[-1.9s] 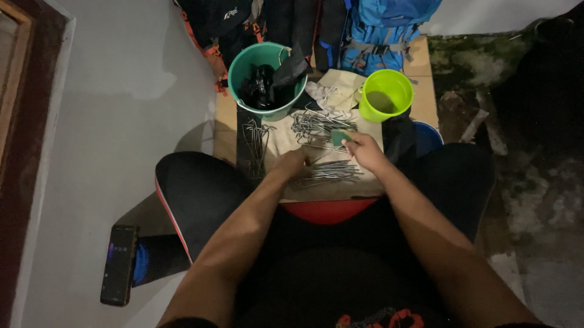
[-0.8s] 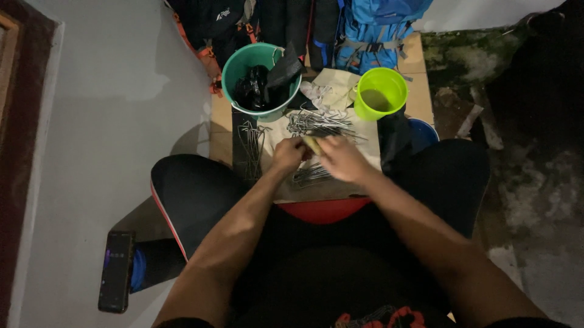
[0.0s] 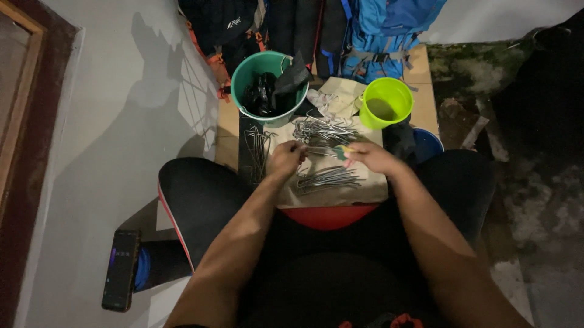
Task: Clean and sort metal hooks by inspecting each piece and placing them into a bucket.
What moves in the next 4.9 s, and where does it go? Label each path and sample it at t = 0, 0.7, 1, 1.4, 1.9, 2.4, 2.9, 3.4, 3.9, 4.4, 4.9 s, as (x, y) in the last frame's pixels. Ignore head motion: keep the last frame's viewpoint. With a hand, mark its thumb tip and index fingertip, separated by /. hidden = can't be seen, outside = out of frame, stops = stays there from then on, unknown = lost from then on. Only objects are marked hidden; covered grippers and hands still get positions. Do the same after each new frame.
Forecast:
green and yellow sponge: (343, 152) (377, 134) (323, 147) (326, 152) (327, 152) (344, 159) (327, 144) (367, 127) (333, 131) (327, 135) (383, 92)
metal hook: (319, 149) (321, 151) (322, 154) (323, 157) (326, 157) (328, 157) (323, 149) (326, 143) (323, 131) (327, 137) (330, 142)
left hand: (303, 147)/(305, 151) (298, 148)/(303, 150) (320, 153)/(322, 152) (322, 157)/(322, 159) (321, 157)/(324, 158) (318, 156)/(320, 156) (320, 146)/(322, 147) (307, 128)/(308, 131) (318, 124)/(319, 128) (327, 127)/(327, 129) (308, 128)/(312, 135)
right hand: (346, 154)/(342, 155) (375, 138)/(378, 137) (329, 157)/(331, 155) (332, 162)/(338, 159) (328, 160)/(334, 159) (348, 166)/(348, 162) (336, 151)/(333, 140) (368, 127)/(364, 125) (332, 138)/(331, 129) (326, 140)/(326, 146) (384, 93)/(385, 90)

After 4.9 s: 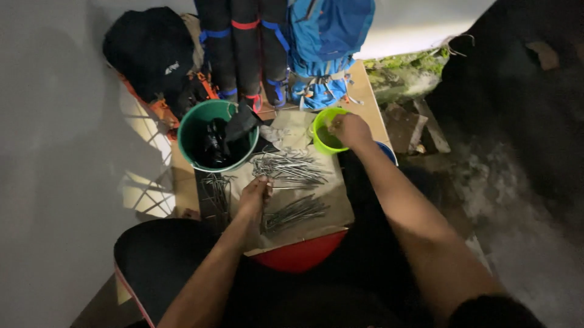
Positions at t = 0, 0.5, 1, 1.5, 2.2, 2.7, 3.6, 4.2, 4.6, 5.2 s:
green and yellow sponge: (332, 127) (336, 127) (340, 128) (339, 128) (340, 121) (342, 118) (341, 104) (337, 95) (339, 118) (294, 176)
metal hook: (290, 188) (298, 189) (299, 193) (300, 191) (300, 189) (301, 188) (280, 180) (262, 173) (261, 157) (286, 184)
left hand: (266, 178)/(271, 183) (284, 191)/(285, 192) (284, 198)/(286, 203) (284, 195)/(285, 195) (287, 197)/(287, 194) (286, 194)/(286, 193) (280, 193)/(282, 191) (262, 177)/(266, 171) (260, 165)/(265, 154) (286, 189)/(288, 186)
right hand: (333, 128)/(334, 124) (330, 141)/(328, 128) (339, 129)/(341, 125) (333, 125)/(335, 127) (335, 116)/(340, 131) (340, 115)/(343, 130) (344, 95)/(339, 106) (329, 97)/(330, 93) (341, 113)/(340, 107) (297, 183)/(286, 174)

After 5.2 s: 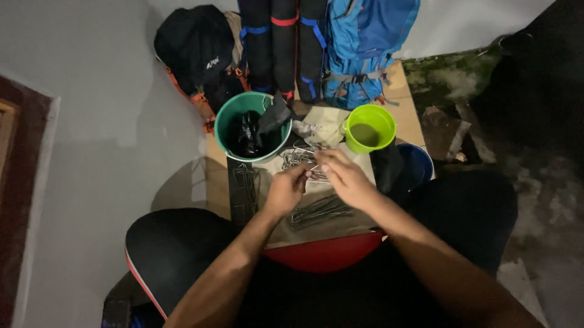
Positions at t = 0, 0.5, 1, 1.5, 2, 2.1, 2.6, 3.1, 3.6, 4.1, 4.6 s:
green and yellow sponge: (321, 159) (334, 163) (337, 167) (349, 154) (329, 157) (335, 152) (322, 171) (357, 156) (319, 186) (334, 187) (342, 177)
metal hook: (313, 167) (320, 162) (327, 163) (335, 153) (326, 166) (325, 162) (312, 169) (306, 175) (312, 182) (319, 189) (321, 177)
left hand: (312, 171)/(315, 170) (316, 169)/(319, 175) (320, 172)/(325, 173) (317, 173)/(321, 177) (322, 175)/(329, 182) (327, 178)/(322, 175) (308, 169)/(308, 164) (286, 173)/(289, 173) (292, 191)/(291, 184) (313, 203)/(308, 194) (308, 172)/(306, 173)
right hand: (324, 166)/(314, 157) (334, 152)/(329, 152) (334, 153)/(329, 152) (352, 138)/(343, 142) (327, 155)/(329, 151) (334, 149)/(335, 144) (322, 172)/(316, 167) (354, 159)/(350, 154) (316, 190)/(322, 187) (327, 192)/(328, 190) (336, 181)/(333, 176)

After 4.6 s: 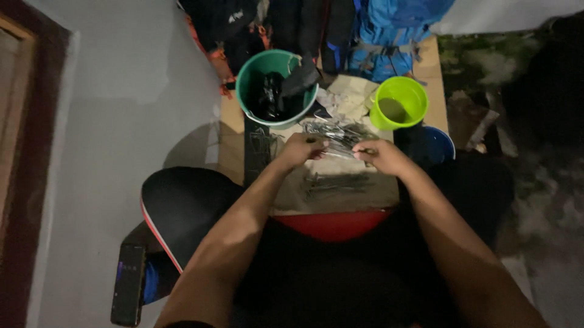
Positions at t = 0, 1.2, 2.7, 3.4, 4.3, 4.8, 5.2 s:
green and yellow sponge: (361, 151) (362, 137) (412, 121) (351, 155) (365, 151) (331, 154) (381, 134)
metal hook: (339, 149) (338, 132) (382, 120) hidden hidden hidden hidden
metal hook: hidden hidden hidden (265, 137) (336, 159) (322, 157) (319, 147)
left hand: (327, 141)/(324, 143) (319, 129)/(322, 126) (318, 160)/(317, 162) (267, 145)/(267, 150) (324, 158)/(326, 160) (319, 150)/(321, 150) (301, 145)/(306, 145)
right hand: (354, 155)/(351, 149) (363, 141)/(359, 143) (403, 119)/(408, 111) (343, 159)/(348, 149) (356, 161)/(356, 145) (330, 163)/(334, 160) (383, 133)/(378, 136)

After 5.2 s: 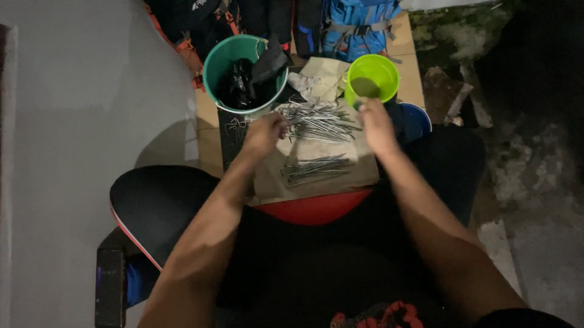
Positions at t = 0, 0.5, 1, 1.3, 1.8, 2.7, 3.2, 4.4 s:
green and yellow sponge: (360, 107) (328, 133) (318, 142) (325, 145) (359, 116) (363, 91) (365, 76) (364, 74)
metal hook: (299, 125) (310, 133) (306, 141) (310, 140) (288, 131) (299, 134) stops
left hand: (281, 124)/(286, 124) (290, 131)/(293, 134) (301, 138)/(304, 141) (293, 137)/(296, 138) (268, 128)/(272, 128) (284, 127)/(287, 128) stops
right hand: (362, 105)/(358, 109) (325, 134)/(325, 132) (322, 139)/(312, 136) (328, 143)/(324, 142) (361, 112)/(358, 108) (349, 101)/(351, 95) (362, 70)/(360, 75) (365, 73)/(361, 72)

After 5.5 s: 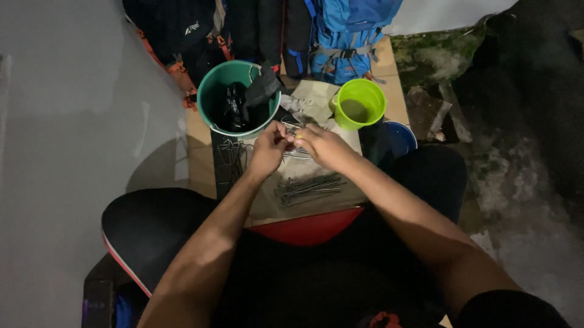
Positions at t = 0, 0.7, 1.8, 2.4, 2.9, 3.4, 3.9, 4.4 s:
green and yellow sponge: (299, 136) (310, 146) (310, 150) (309, 157) (308, 143) (313, 141) (314, 149) (320, 141)
metal hook: (291, 135) (304, 143) (298, 144) (294, 152) (304, 151) (306, 150) (298, 148) (296, 150)
left hand: (293, 137)/(288, 137) (298, 145)/(305, 139) (288, 139)/(294, 140) (277, 130)/(285, 132) (301, 152)/(307, 154) (303, 154)/(307, 159) (301, 148)/(301, 146) (289, 148)/(269, 137)
right hand: (298, 141)/(296, 134) (310, 145)/(310, 149) (306, 152)/(309, 150) (306, 154)/(305, 146) (308, 146)/(307, 147) (315, 141)/(314, 140) (314, 141)/(312, 142) (317, 142)/(317, 137)

